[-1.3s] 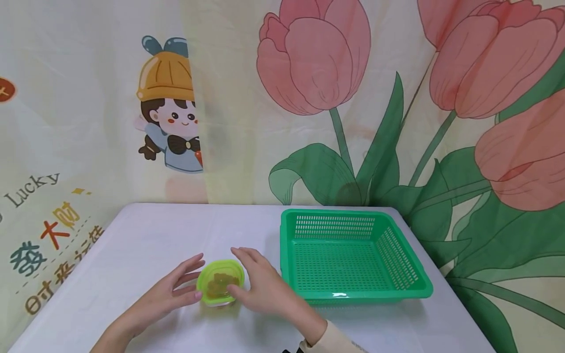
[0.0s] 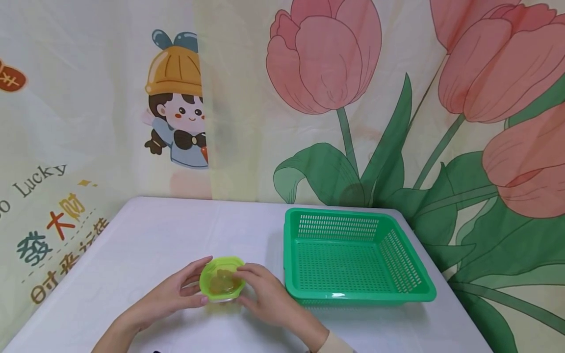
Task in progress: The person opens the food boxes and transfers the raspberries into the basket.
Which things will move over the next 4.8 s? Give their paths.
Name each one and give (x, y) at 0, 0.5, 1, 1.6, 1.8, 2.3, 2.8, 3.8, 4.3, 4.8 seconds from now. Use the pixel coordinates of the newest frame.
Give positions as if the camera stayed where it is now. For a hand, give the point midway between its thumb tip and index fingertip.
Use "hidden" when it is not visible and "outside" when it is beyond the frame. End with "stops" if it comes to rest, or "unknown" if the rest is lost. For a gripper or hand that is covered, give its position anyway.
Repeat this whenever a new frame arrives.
lime green plastic lid: (222, 277) (222, 277) (220, 278) (221, 278) (221, 278) (220, 278) (221, 277) (217, 269) (224, 261) (236, 225)
right hand: (221, 284) (219, 290) (218, 290) (218, 290) (219, 289) (218, 289) (219, 292) (220, 276) (225, 257) (236, 219)

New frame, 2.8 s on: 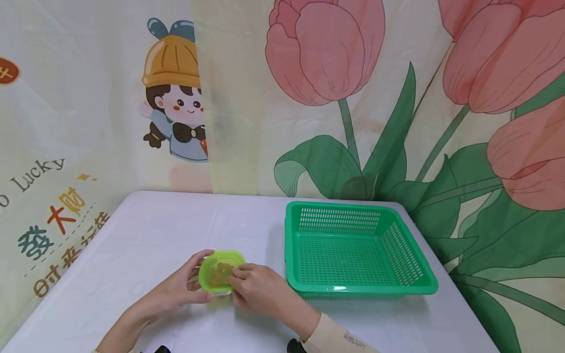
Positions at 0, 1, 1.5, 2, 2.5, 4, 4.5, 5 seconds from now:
lime green plastic lid: (222, 271) (218, 262) (224, 254) (236, 219) (233, 212) (236, 233) (237, 235) (237, 237)
right hand: (220, 285) (221, 270) (226, 251) (237, 213) (235, 202) (235, 225) stops

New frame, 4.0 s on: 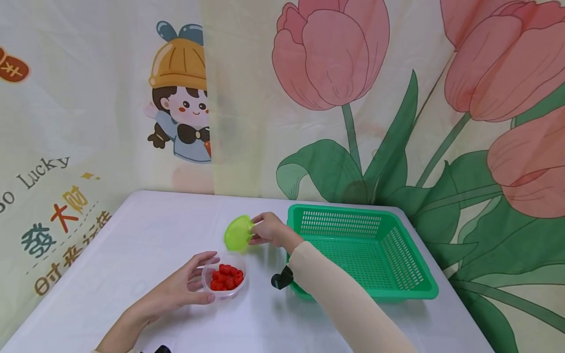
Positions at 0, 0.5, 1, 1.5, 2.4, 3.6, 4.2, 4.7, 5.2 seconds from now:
right hand: (238, 226) (242, 231) (238, 229) (234, 227) (225, 246) (210, 266) (210, 268) (209, 270) (215, 262)

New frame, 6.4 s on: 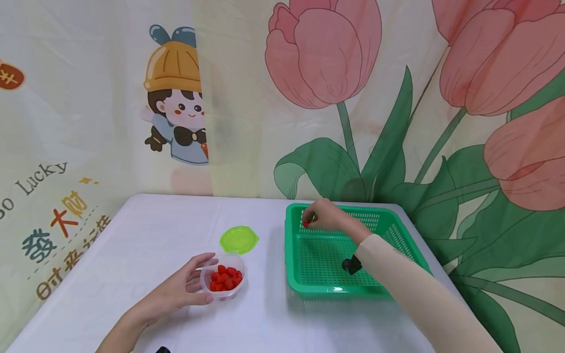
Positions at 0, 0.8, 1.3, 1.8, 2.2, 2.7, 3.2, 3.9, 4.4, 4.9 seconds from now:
red raspberry: (305, 225) (304, 238) stops
right hand: (290, 223) (288, 236) (287, 238) (287, 227) (268, 231) (247, 240) (234, 250) (221, 262) (215, 266) (209, 274)

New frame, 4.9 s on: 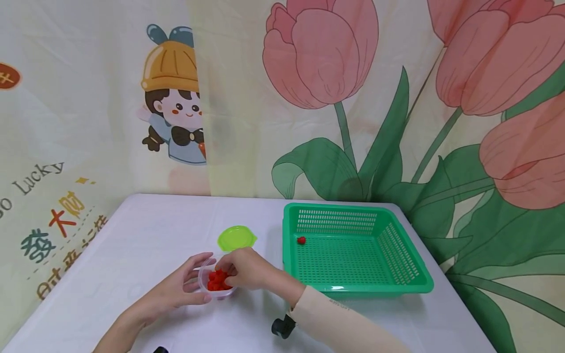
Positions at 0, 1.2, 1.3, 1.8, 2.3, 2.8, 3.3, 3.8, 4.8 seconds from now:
red raspberry: hidden (217, 280) (217, 280) (219, 276) (240, 249) (291, 220) (310, 225) (313, 232) (311, 240)
right hand: (207, 274) (203, 277) (203, 277) (206, 272) (226, 249) (277, 219) (295, 224) (298, 231) (296, 238)

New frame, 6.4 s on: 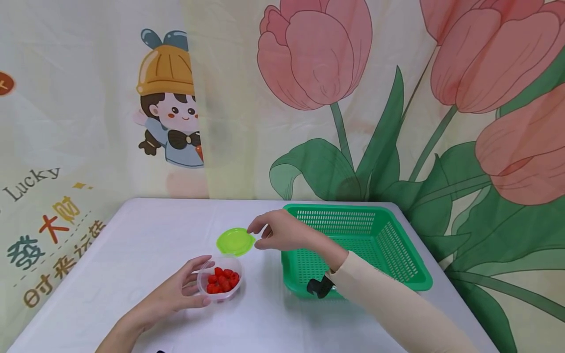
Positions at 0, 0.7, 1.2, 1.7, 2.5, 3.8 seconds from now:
red raspberry: hidden hidden hidden hidden (223, 284) (228, 273)
right hand: (239, 239) (217, 258) (213, 270) (210, 275) (209, 282) (215, 272)

